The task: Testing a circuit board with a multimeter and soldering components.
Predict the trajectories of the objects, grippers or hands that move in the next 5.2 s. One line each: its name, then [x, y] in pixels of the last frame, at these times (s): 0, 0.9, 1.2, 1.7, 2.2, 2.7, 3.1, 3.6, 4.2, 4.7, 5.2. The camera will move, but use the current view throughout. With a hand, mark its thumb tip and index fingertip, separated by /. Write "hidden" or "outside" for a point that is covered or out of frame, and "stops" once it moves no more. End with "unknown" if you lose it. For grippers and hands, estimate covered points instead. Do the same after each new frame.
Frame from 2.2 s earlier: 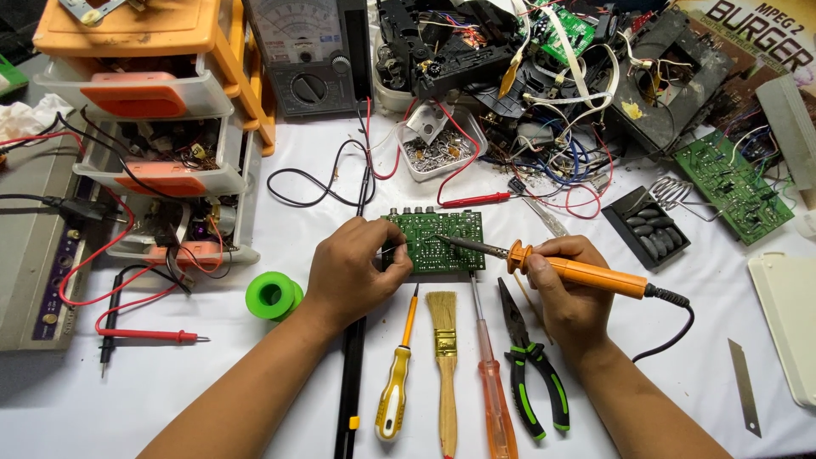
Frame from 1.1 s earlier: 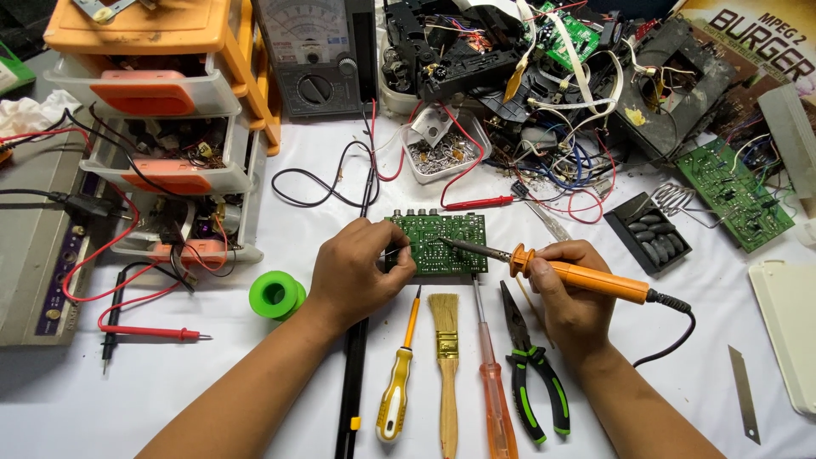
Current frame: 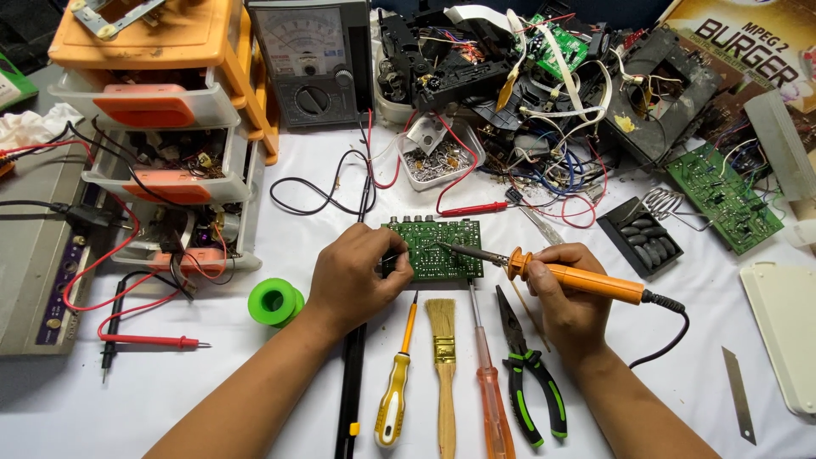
left hand: [401, 255]/[401, 254] [402, 256]/[402, 254] [401, 251]/[402, 252] [414, 251]/[413, 258] [408, 253]/[408, 260] [408, 254]/[408, 261] [408, 254]/[408, 261] [409, 255]/[409, 262] [409, 256]/[409, 262] [409, 254]/[409, 261] [388, 241]/[389, 247]

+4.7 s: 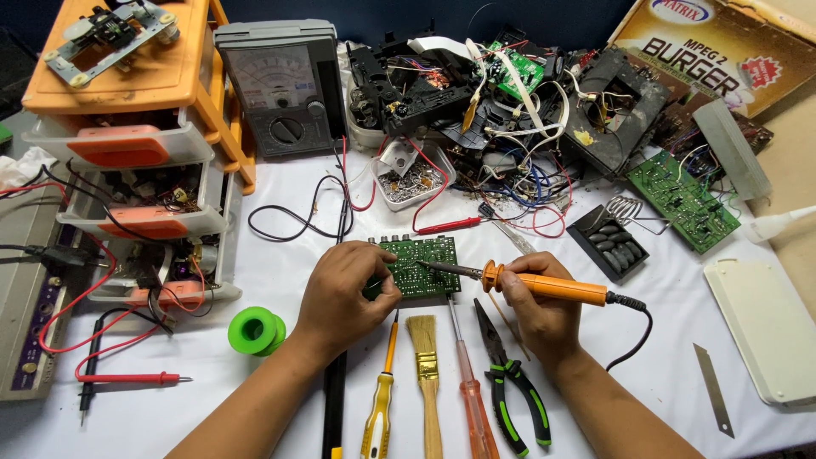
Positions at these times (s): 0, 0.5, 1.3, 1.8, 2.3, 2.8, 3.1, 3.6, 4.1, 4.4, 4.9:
left hand: [386, 273]/[386, 280] [364, 262]/[365, 268] [350, 260]/[343, 257] [366, 276]/[367, 268] stops

